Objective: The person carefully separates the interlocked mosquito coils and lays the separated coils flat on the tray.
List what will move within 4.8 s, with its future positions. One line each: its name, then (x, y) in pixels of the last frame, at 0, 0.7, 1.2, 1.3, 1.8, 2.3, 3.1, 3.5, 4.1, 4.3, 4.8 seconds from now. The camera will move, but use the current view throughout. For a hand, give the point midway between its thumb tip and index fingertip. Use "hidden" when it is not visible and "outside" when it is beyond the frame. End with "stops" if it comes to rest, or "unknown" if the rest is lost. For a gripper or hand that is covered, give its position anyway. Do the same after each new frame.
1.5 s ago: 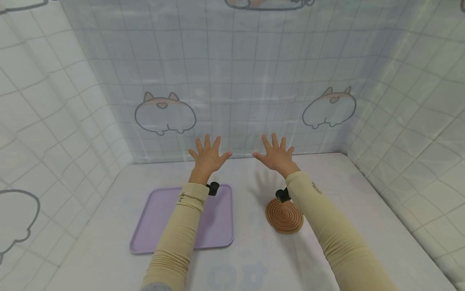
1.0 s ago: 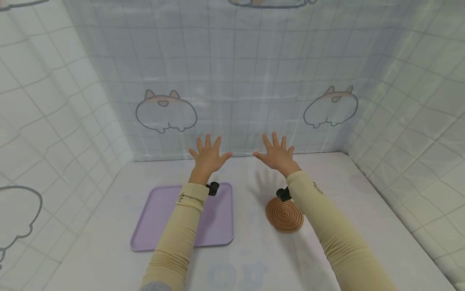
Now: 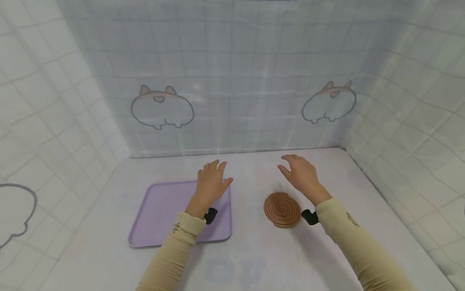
brown spiral mosquito coil: (282, 209) (282, 209) (282, 209) (282, 209) (282, 209) (281, 209) (262, 186) (250, 179) (244, 170) (243, 171) (242, 166)
brown spiral mosquito coil: (282, 209) (282, 209) (282, 209) (282, 209) (282, 209) (281, 209) (262, 186) (250, 179) (244, 170) (243, 171) (242, 167)
left hand: (223, 172) (264, 194) (267, 202) (267, 202) (266, 197) (266, 197) (245, 175) (228, 170) (220, 167) stops
right hand: (275, 163) (285, 194) (281, 203) (279, 204) (279, 203) (279, 199) (268, 177) (259, 170) (257, 172) stops

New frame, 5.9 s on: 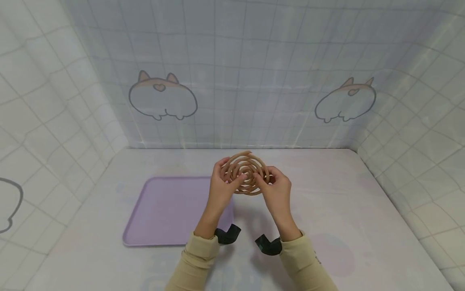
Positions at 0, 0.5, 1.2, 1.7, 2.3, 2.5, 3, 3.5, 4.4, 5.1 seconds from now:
brown spiral mosquito coil: (247, 174) (247, 174) (247, 174) (246, 174) (249, 174) (250, 173) (251, 173) (253, 177) (256, 177) (259, 180)
left hand: (231, 166) (231, 170) (230, 169) (227, 169) (226, 168) (226, 168) (222, 167) (224, 167) (237, 159) (244, 166)

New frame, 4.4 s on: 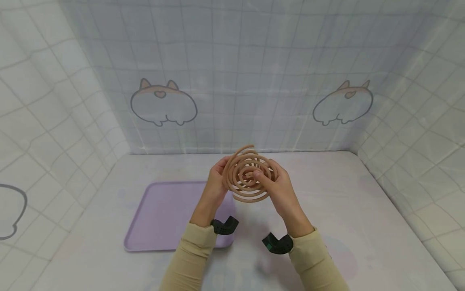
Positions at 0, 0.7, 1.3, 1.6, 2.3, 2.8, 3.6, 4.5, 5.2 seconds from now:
brown spiral mosquito coil: (243, 171) (240, 173) (233, 168) (233, 165) (220, 157) (209, 165) (166, 195) (162, 211) (162, 213)
brown spiral mosquito coil: (253, 178) (256, 181) (261, 178) (266, 176) (272, 168) (281, 167) (287, 170) (288, 171) (279, 174)
left hand: (234, 161) (241, 167) (223, 168) (218, 166) (200, 159) (187, 165) (147, 195) (150, 217) (151, 230)
right hand: (248, 168) (253, 175) (261, 174) (265, 172) (278, 165) (287, 164) (293, 167) (294, 168) (283, 171)

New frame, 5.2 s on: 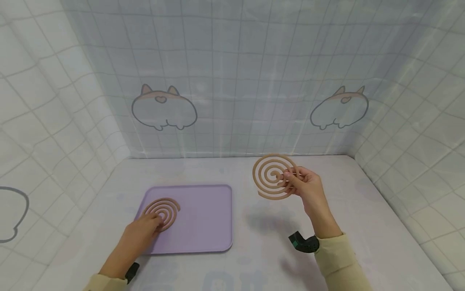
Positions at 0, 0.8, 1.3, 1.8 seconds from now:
brown spiral mosquito coil: (275, 176) (224, 199) (209, 210) (205, 216)
left hand: (151, 231) (156, 219) (161, 207) (168, 202)
right hand: (279, 173) (223, 194) (204, 204) (205, 206)

